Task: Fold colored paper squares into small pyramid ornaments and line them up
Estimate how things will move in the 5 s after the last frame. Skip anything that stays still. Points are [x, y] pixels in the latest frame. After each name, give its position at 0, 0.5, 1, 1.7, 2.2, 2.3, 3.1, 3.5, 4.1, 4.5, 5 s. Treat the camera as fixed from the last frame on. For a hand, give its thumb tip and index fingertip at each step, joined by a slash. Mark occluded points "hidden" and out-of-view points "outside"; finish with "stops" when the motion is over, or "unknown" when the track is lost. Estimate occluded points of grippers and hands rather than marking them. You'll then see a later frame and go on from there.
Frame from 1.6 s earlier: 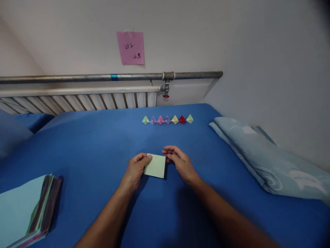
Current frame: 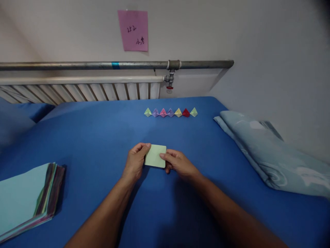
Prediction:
light green folded paper: [155, 156] [159, 173] [163, 208] [163, 203] stops
left hand: [152, 143]/[150, 148] [163, 157]/[159, 160] [152, 200]/[163, 196] [154, 214]/[162, 205] [152, 206]/[158, 203] [152, 205]/[158, 202] [151, 198]/[151, 200] [150, 198]/[156, 192] [147, 208]/[158, 201] [154, 213]/[160, 204] [154, 210]/[158, 206]
right hand: [158, 154]/[160, 158] [162, 168]/[162, 159] [165, 197]/[160, 196] [175, 214]/[164, 201] [173, 206]/[167, 199] [173, 202]/[168, 200] [171, 192]/[173, 199] [171, 192]/[173, 197] [178, 192]/[178, 192] [172, 207]/[164, 204] [170, 209]/[165, 204]

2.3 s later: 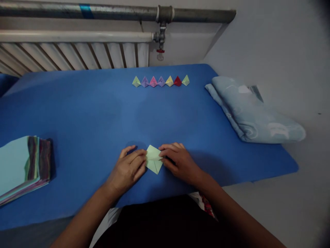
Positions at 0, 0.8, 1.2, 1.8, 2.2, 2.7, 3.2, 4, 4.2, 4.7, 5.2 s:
left hand: [144, 162]/[149, 160] [143, 157]/[143, 160] [142, 157]/[148, 153] [139, 165]/[149, 159] [146, 167]/[151, 161] [146, 165]/[149, 163] [145, 163]/[150, 162] [144, 161]/[147, 161] [143, 160]/[145, 160] [144, 157]/[145, 159] [144, 156]/[143, 159]
right hand: [162, 159]/[159, 158] [162, 152]/[163, 156] [161, 152]/[163, 155] [168, 152]/[168, 151] [162, 162]/[155, 161] [161, 164]/[156, 161] [158, 165]/[153, 160] [154, 158]/[151, 160] [154, 158]/[151, 159] [154, 155]/[154, 158] [153, 155]/[154, 156]

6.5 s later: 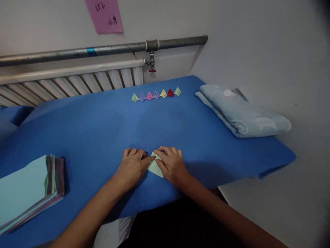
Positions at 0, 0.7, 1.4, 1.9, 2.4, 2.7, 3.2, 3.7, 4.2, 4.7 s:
light green folded paper: [155, 165] [159, 163] [162, 157] [161, 162] [159, 167] [160, 166] [160, 161] stops
left hand: [148, 161]/[155, 157] [150, 159]/[150, 158] [163, 165]/[153, 166] [156, 162]/[157, 163] [152, 168]/[157, 167] [153, 170]/[157, 166] [153, 166]/[154, 166] [153, 162]/[151, 165] stops
right hand: [159, 158]/[154, 151] [179, 160]/[173, 155] [162, 160]/[158, 158] [162, 162]/[163, 167] [163, 167]/[159, 168] [170, 170]/[164, 168] [169, 163]/[168, 166] [168, 160]/[170, 165] stops

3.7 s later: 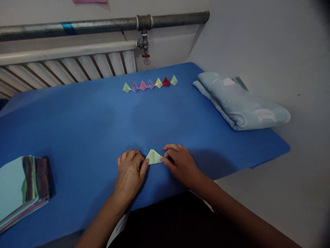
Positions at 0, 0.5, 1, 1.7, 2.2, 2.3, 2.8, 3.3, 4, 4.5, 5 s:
left hand: [146, 159]/[145, 162] [146, 159]/[143, 161] [146, 159]/[143, 161] [146, 159]/[143, 160] [145, 158]/[143, 160] [145, 158]/[143, 160] [145, 158]/[143, 160] [148, 162]/[153, 156] [146, 161]/[153, 154] [141, 165]/[148, 156] [159, 180]/[159, 161]
right hand: [163, 157]/[164, 161] [162, 156]/[165, 161] [164, 156]/[164, 161] [164, 156]/[165, 161] [162, 161]/[150, 162] [161, 161]/[149, 163] [161, 161]/[151, 161] [162, 162]/[150, 160] [163, 162]/[152, 161] [162, 164]/[152, 162] [164, 168]/[156, 162]

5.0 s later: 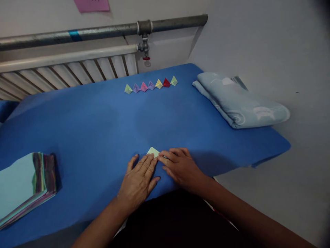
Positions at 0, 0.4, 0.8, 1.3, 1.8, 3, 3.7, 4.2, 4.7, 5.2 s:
light green folded paper: [153, 153] [155, 153] [154, 153] [155, 152] [156, 152] [157, 154] [157, 153] [148, 144] [147, 153] [144, 151]
left hand: [158, 175]/[159, 157] [157, 171]/[158, 158] [157, 170]/[159, 159] [152, 163]/[157, 158] [147, 160]/[156, 153] [153, 159]/[155, 153] [153, 156]/[156, 154] [144, 147]/[146, 151] [149, 152]/[149, 147] [144, 151]/[145, 151]
right hand: [164, 164]/[156, 158] [172, 166]/[165, 157] [161, 173]/[157, 158] [160, 174]/[157, 159] [156, 170]/[153, 158] [165, 158]/[160, 154] [164, 155]/[160, 154] [169, 151]/[164, 145] [156, 149]/[151, 148] [152, 156]/[151, 147]

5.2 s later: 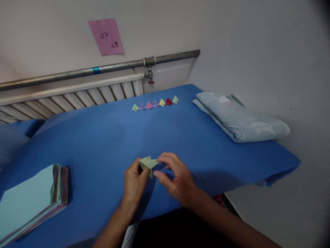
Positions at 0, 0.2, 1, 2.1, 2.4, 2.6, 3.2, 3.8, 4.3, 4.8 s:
light green folded paper: [149, 164] [150, 161] [153, 161] [149, 163] [150, 165] [151, 165] [154, 172] [151, 170] [151, 170] [150, 167]
left hand: [149, 164]/[150, 164] [149, 163]/[151, 163] [152, 161]/[153, 161] [146, 164]/[144, 159] [147, 163]/[143, 157] [148, 163]/[144, 159] [151, 165]/[151, 165] [148, 161]/[149, 168] [147, 160]/[146, 170] [149, 157]/[148, 166]
right hand: [156, 169]/[155, 160] [155, 164]/[154, 157] [157, 161]/[154, 162] [159, 165]/[151, 156] [160, 159]/[152, 163] [159, 165]/[154, 165] [156, 169]/[160, 175] [153, 176]/[157, 183] [153, 175]/[156, 182] [155, 171]/[159, 179]

